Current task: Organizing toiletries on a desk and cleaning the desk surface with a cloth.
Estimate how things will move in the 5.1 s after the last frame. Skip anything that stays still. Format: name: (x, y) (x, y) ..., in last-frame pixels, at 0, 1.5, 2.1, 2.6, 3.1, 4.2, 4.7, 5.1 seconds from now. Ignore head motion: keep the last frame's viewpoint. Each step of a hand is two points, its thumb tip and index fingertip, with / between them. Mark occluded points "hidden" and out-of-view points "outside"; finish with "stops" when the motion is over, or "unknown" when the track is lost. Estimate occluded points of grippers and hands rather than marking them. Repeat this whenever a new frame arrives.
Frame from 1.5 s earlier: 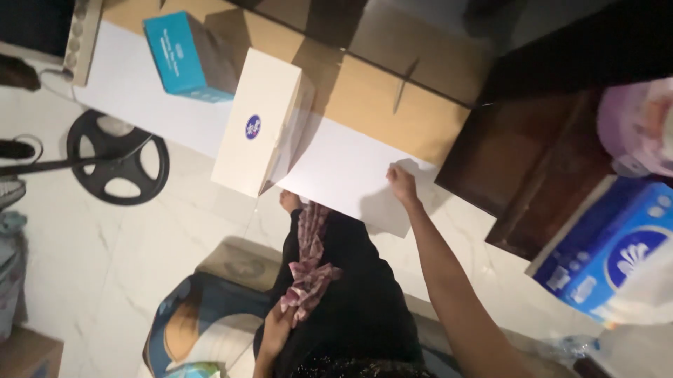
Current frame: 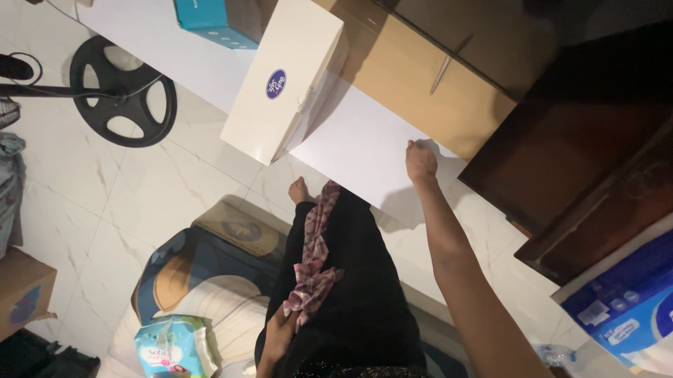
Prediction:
pink plaid cloth: (313, 268) (313, 273) (312, 273) (315, 266) (376, 223) (333, 59) (427, 140) (404, 211)
left hand: (300, 306)/(305, 304) (300, 310)/(304, 304) (298, 311)/(302, 303) (302, 296)/(306, 294) (357, 238)/(347, 219) unknown
right hand: (409, 140)/(414, 150) (406, 146)/(409, 155) (406, 148)/(409, 155) (404, 189)/(409, 195) (391, 225)/(391, 220) (329, 71)/(326, 60) (412, 157)/(426, 144) (439, 119)/(454, 106)

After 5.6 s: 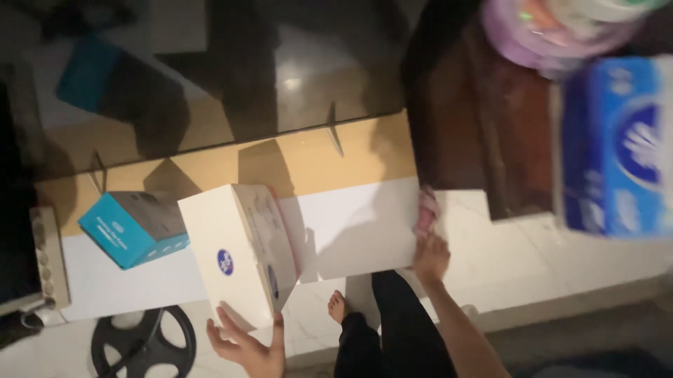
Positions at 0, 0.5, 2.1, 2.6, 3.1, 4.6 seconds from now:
pink plaid cloth: (426, 213) (398, 373) (391, 161) (435, 129) (418, 167) (556, 283)
cream-white breast pump box: (240, 255) (232, 261) hidden hidden (250, 253) (481, 205)
left hand: (279, 318)/(219, 311) outside/(330, 350) unknown
right hand: (418, 237)/(423, 226) (412, 370)/(389, 359) (370, 175)/(377, 147) (361, 118)/(368, 100) (399, 185)/(413, 165) (554, 321)/(559, 269)

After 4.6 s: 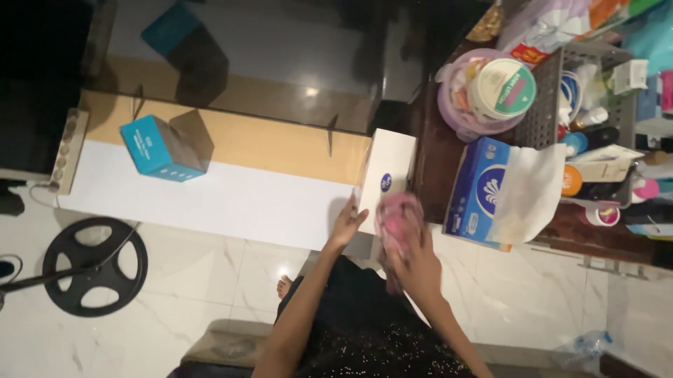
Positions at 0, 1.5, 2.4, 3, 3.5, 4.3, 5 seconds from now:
pink plaid cloth: (400, 226) (380, 255) (283, 232) (251, 209) (226, 198) (223, 166) (221, 221)
cream-white breast pump box: (385, 178) (383, 168) (353, 158) stops
teal and white breast pump box: (162, 148) (162, 148) (162, 150) (231, 180) (246, 186) (237, 178) (259, 147)
left hand: (373, 208)/(348, 184) (369, 205)/(360, 200) (160, 159)/(103, 157) (184, 193)/(181, 148) (207, 200)/(208, 162) (153, 181)/(163, 132) (116, 155)/(143, 121)
right hand: (391, 248)/(404, 218) (384, 272)/(383, 245) (276, 250)/(283, 227) (236, 233)/(248, 214) (214, 221)/(212, 202) (233, 181)/(227, 156) (258, 201)/(275, 177)

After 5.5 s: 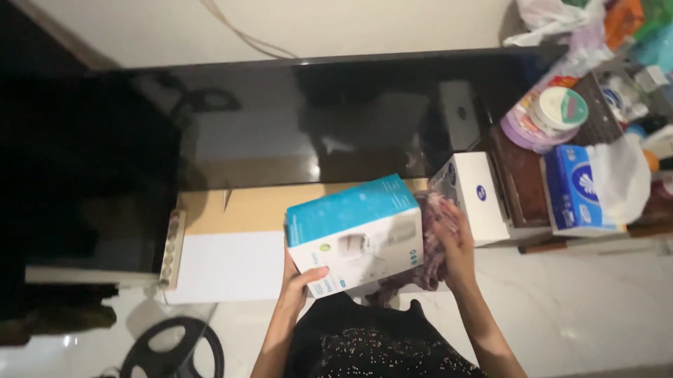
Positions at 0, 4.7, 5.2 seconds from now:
pink plaid cloth: (431, 244) (230, 203) (239, 262)
right hand: (437, 226)/(443, 202) (234, 216)/(228, 200) (245, 273)/(229, 272)

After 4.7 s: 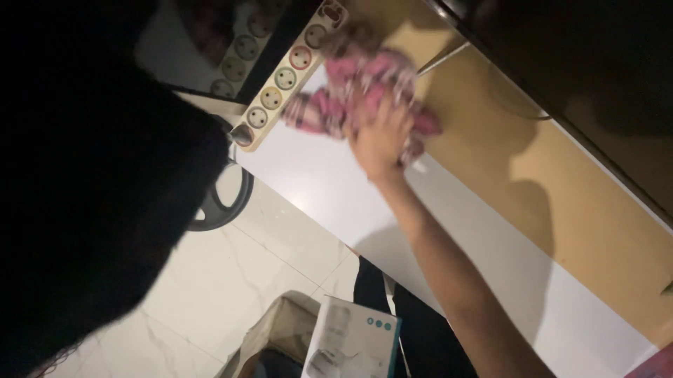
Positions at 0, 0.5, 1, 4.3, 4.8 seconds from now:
pink plaid cloth: (360, 92) (305, 194) (449, 330) (298, 217) (328, 305)
right hand: (348, 120)/(362, 87) (306, 224)/(286, 213) (435, 355)/(430, 343) (298, 271)/(307, 246) outside/(373, 375)

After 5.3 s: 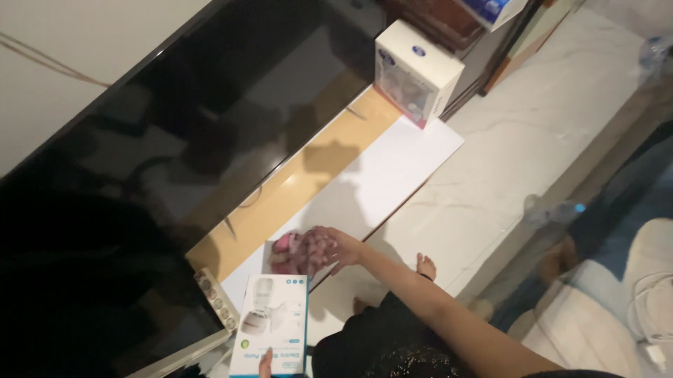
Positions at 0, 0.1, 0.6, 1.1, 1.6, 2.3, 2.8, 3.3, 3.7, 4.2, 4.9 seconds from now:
teal and white breast pump box: (271, 324) (279, 312) (360, 173) (387, 80) (391, 71) (399, 70) (399, 68) (398, 67) (400, 66) (395, 63) (398, 58)
left hand: (263, 371)/(269, 359) (274, 332)/(280, 322) (352, 179)/(317, 206) (394, 77)/(360, 104) (404, 70)/(367, 98) (407, 69)/(369, 82) (402, 73)/(375, 79) (401, 75)/(382, 84) (401, 76)/(388, 82) (405, 80)/(377, 79) (504, 60)/(488, 62)
right hand: (320, 233)/(314, 232) (350, 232)/(346, 233) (600, 236)/(583, 229) (627, 216)/(608, 209) (627, 181)/(609, 177) (613, 161)/(594, 161) (603, 154)/(586, 157) (604, 152)/(588, 153) (594, 149)/(578, 153) (578, 98)/(568, 103) (536, 23)/(522, 25)

